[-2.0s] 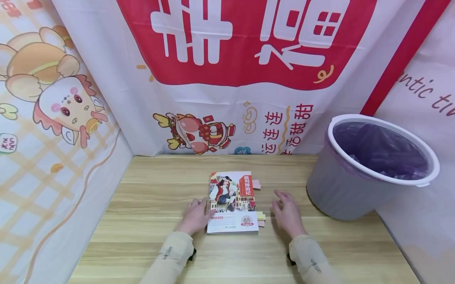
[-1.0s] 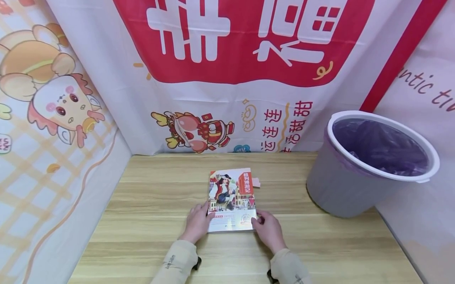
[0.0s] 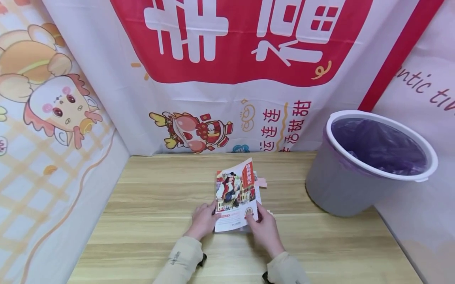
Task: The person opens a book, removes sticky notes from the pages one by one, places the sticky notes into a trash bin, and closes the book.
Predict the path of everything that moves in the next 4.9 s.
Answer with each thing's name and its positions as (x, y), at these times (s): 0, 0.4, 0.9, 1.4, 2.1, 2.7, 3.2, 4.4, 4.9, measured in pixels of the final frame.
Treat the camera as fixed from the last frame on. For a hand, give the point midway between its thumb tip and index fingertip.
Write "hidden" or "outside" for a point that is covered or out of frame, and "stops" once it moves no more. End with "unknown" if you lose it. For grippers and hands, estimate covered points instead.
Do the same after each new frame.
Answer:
illustrated paperback book: (237, 198) (239, 199) (227, 198) (223, 200) stops
left hand: (215, 206) (207, 201) (169, 187) (186, 190) (207, 200) (212, 201) (221, 205) (223, 208) (225, 209)
right hand: (246, 207) (228, 211) (213, 217) (210, 228) (211, 232) (213, 235) (220, 241) (245, 201) (241, 201)

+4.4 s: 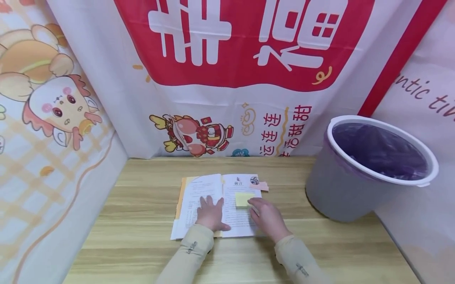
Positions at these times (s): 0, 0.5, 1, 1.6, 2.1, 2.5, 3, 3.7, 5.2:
yellow square sticky note: (245, 200) (245, 200) (246, 200) (245, 197) (246, 194) (251, 187) (263, 175) (336, 137) hidden
right hand: (245, 205) (241, 205) (242, 205) (244, 199) (248, 193) (252, 187) (267, 175) (345, 141) (374, 156)

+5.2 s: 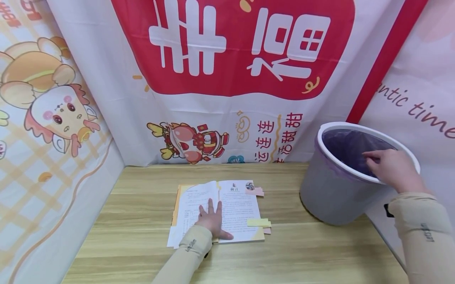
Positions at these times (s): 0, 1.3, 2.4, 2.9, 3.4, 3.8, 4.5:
right hand: (361, 158) (313, 161) (264, 212) (259, 218) (257, 222) stops

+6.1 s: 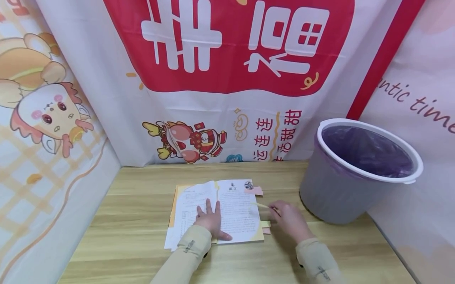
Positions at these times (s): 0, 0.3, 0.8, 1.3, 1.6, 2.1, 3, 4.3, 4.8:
narrow yellow sticky strip: (263, 206) (273, 188) (339, 148) (369, 133) (367, 138) hidden hidden hidden hidden
right hand: (266, 208) (280, 193) (349, 156) (381, 140) (377, 145) (378, 146) (280, 188) (254, 193) (253, 193)

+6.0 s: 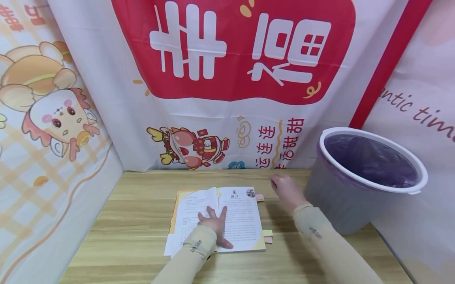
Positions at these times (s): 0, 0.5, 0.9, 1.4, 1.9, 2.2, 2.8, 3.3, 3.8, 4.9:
narrow pink sticky strip: (265, 178) (290, 153) (335, 142) (352, 148) hidden hidden hidden hidden hidden hidden
right hand: (267, 181) (295, 156) (338, 146) (359, 153) (359, 149) (329, 162) (273, 212) (258, 230) (253, 234) (242, 218)

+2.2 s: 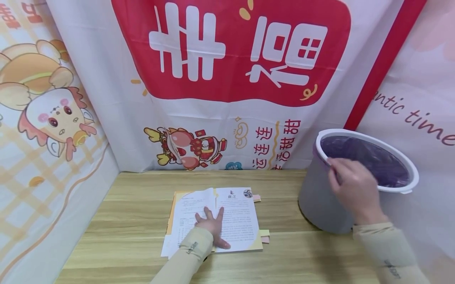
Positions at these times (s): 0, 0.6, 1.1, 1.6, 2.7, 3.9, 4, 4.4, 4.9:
right hand: (326, 162) (270, 212) (256, 230) (251, 234) (240, 218) (204, 239) (204, 241) (204, 244) (204, 247)

